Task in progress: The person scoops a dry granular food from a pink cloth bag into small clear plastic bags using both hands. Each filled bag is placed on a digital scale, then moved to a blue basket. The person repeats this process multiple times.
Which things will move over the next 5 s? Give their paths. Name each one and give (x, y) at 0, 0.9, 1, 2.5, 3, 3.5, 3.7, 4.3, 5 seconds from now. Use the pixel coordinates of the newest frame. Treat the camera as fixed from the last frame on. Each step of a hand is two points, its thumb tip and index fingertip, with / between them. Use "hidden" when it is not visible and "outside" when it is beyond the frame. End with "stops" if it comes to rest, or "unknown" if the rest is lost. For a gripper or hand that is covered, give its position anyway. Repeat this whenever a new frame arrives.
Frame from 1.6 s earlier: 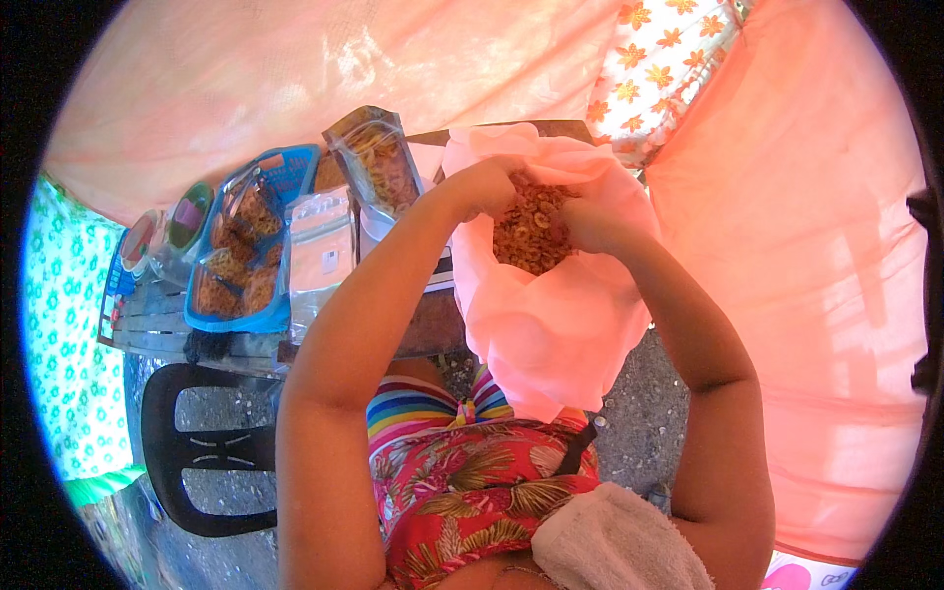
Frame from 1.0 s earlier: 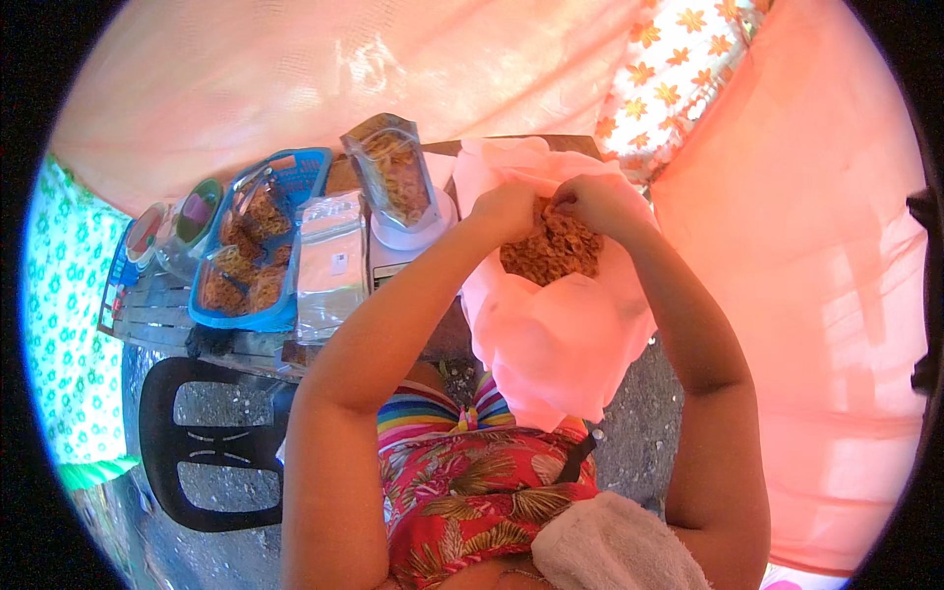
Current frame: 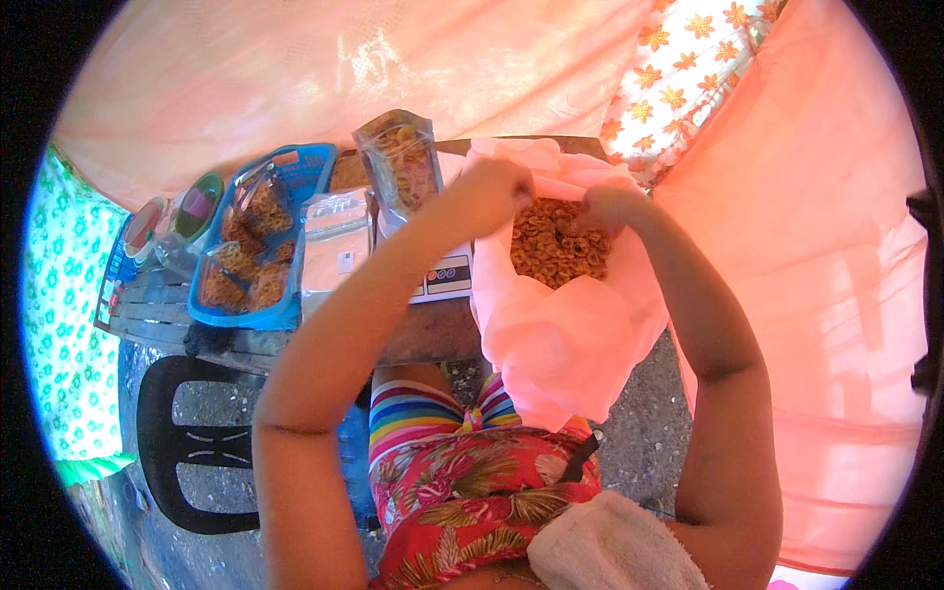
yellow fried chip: hidden hidden hidden (531, 181) (506, 125) (405, 135) hidden hidden hidden
left hand: (523, 200)/(526, 198) (557, 212)/(564, 206) (558, 212)/(562, 208) (537, 177)/(539, 172) (500, 127)/(506, 112) (388, 110)/(389, 101) (392, 94)/(392, 88) (474, 153)/(473, 146) (499, 195)/(501, 186)
right hand: (580, 219)/(581, 205) (591, 227)/(582, 217) (592, 226)/(584, 219) (586, 242)/(581, 237) (566, 224)/(560, 220) (536, 225)/(537, 210) (534, 235)/(536, 212) (551, 258)/(536, 234) (543, 226)/(535, 207)

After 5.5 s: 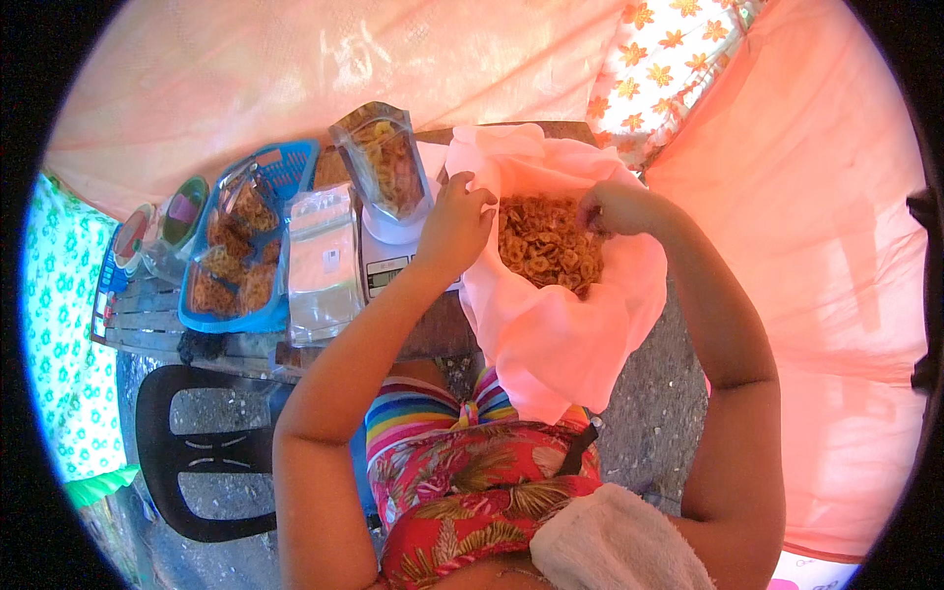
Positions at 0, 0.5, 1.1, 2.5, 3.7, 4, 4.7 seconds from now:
left hand: (488, 213)/(488, 201) (514, 212)/(517, 202) (528, 188)/(524, 182) (454, 123)/(459, 120) (403, 107)/(407, 103) (332, 102)/(339, 97) (328, 137)/(326, 125)
right hand: (589, 227)/(574, 226) (565, 217)/(546, 209) (572, 243)/(569, 233) (481, 124)/(473, 117) (543, 262)/(538, 255) (536, 230)/(528, 225) (400, 91)/(397, 89)

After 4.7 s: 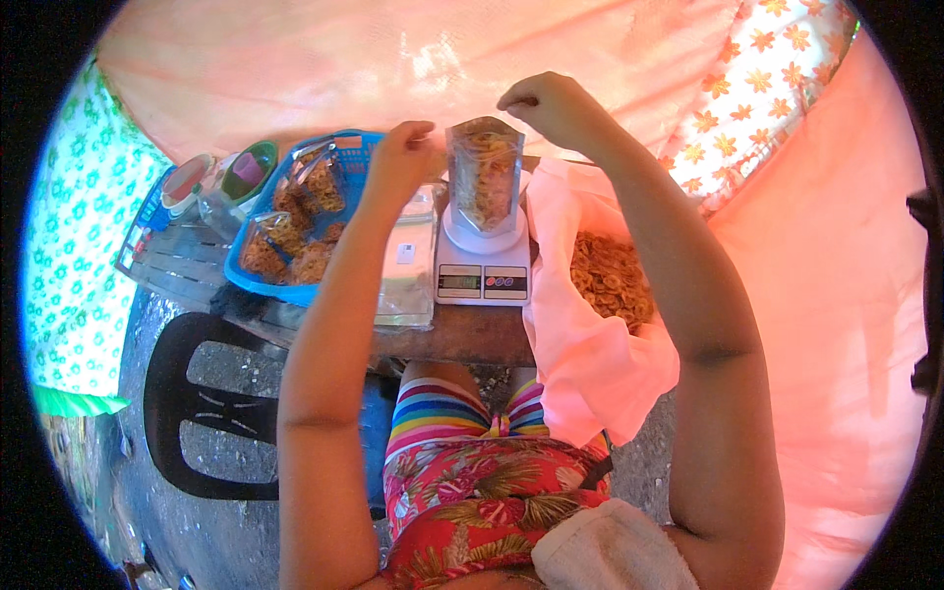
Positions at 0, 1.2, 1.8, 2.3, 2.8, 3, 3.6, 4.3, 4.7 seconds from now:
clear zip pouch of chips: (484, 174) (484, 174) (484, 174) (484, 174) (484, 174) (484, 174) (484, 174) (484, 174) (481, 226)
left hand: (430, 137)/(428, 125) (548, 269)/(551, 233) (547, 269)/(550, 232) (552, 266)/(556, 230) (554, 264)/(558, 230) (559, 257)/(557, 230) (416, 135)/(415, 123) (455, 155)/(457, 149) (436, 223)/(435, 218)
right hand: (512, 113)/(506, 110) (625, 289)/(608, 272) (590, 301)/(573, 288) (650, 260)/(643, 257) (602, 249)/(597, 242) (593, 245)/(587, 240) (482, 108)/(478, 105) (525, 170)/(525, 165) (523, 224)/(531, 229)

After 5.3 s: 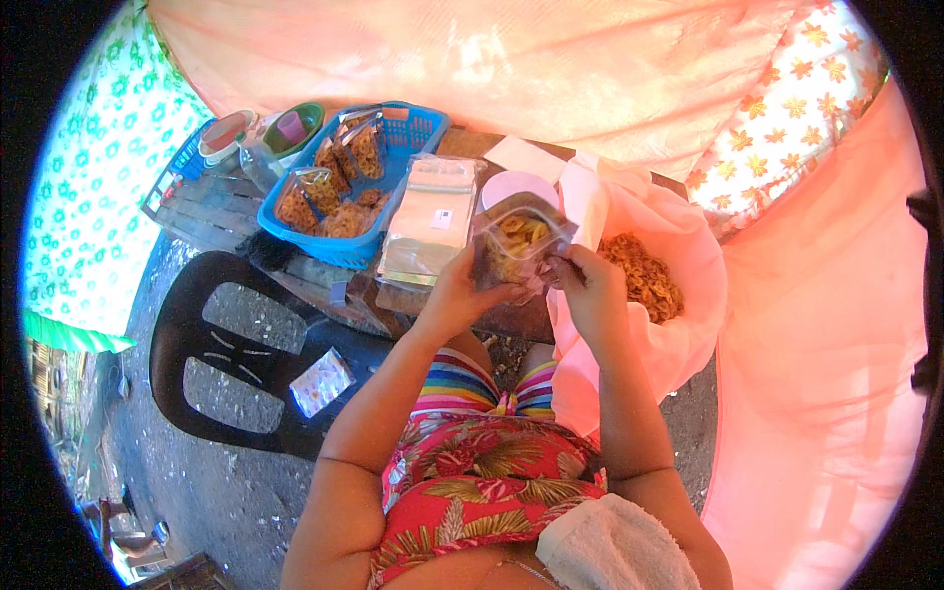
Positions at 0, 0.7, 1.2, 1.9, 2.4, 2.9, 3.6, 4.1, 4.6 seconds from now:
clear zip pouch of chips: (519, 246) (528, 266) (527, 269) (534, 266) (529, 279) (534, 283) (525, 281) (529, 287) (519, 296)
left hand: (515, 295)/(500, 242) (535, 295)/(526, 241) (541, 301)/(535, 241) (545, 287)/(545, 234) (537, 270)/(540, 248) (541, 272)/(538, 254) (527, 261)/(521, 253) (532, 271)/(527, 263) (506, 279)/(500, 266)
right hand: (553, 267)/(551, 257) (560, 271)/(562, 253) (568, 276)/(573, 247) (568, 269)/(563, 234) (558, 263)/(559, 249) (570, 265)/(572, 257) (552, 258)/(552, 250) (552, 272)/(551, 261) (553, 282)/(560, 271)

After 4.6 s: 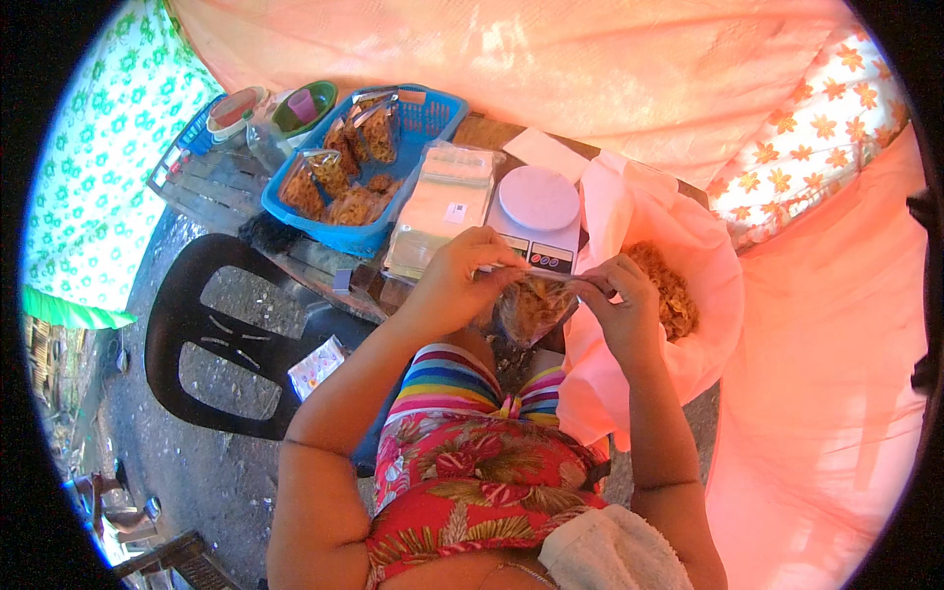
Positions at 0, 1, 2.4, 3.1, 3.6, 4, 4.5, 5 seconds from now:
clear zip pouch of chips: (534, 304) (543, 312) (523, 307) (526, 268) (397, 108) (399, 132) (398, 115) (397, 122)
left hand: (521, 285)/(516, 271) (538, 272)/(544, 272) (498, 260)/(481, 264) (511, 228)/(490, 224) (398, 74)/(386, 77) (397, 115)/(396, 109) (414, 112)/(414, 100) (416, 173)/(407, 176)
right hand: (570, 291)/(578, 280) (584, 282)/(582, 275) (560, 288)/(561, 284) (563, 233)/(564, 235) (513, 313)/(521, 291) (509, 332)/(510, 306) (505, 331)/(506, 306) (506, 310)/(509, 289)

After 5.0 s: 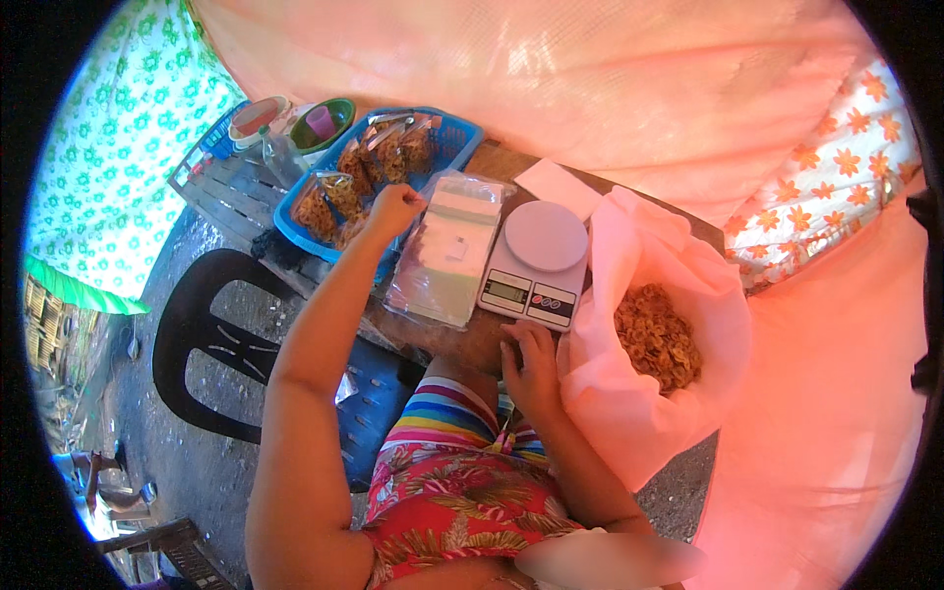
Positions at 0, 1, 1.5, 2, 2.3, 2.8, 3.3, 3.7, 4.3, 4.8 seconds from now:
empty silver zip pouch: hidden (449, 234) (426, 246) (476, 340) (573, 259) (476, 268) (497, 268) (483, 278) (470, 271) (487, 272)
left hand: (426, 201)/(418, 203) (420, 217)/(406, 222) (367, 224)/(367, 236) (450, 317)/(437, 319) (591, 297)/(570, 284) (507, 267)/(507, 269) (517, 260)/(511, 269) (503, 267)/(496, 276) (496, 280)/(500, 288) (508, 276)/(512, 273)
right hand: (505, 348)/(509, 328) (503, 339)/(506, 322) (510, 342)/(511, 326) (538, 307)/(545, 291) (622, 271)/(620, 267) (501, 323)/(515, 258) (507, 302)/(511, 266) (523, 297)/(513, 276) (513, 301)/(514, 277) (538, 268)/(534, 256)

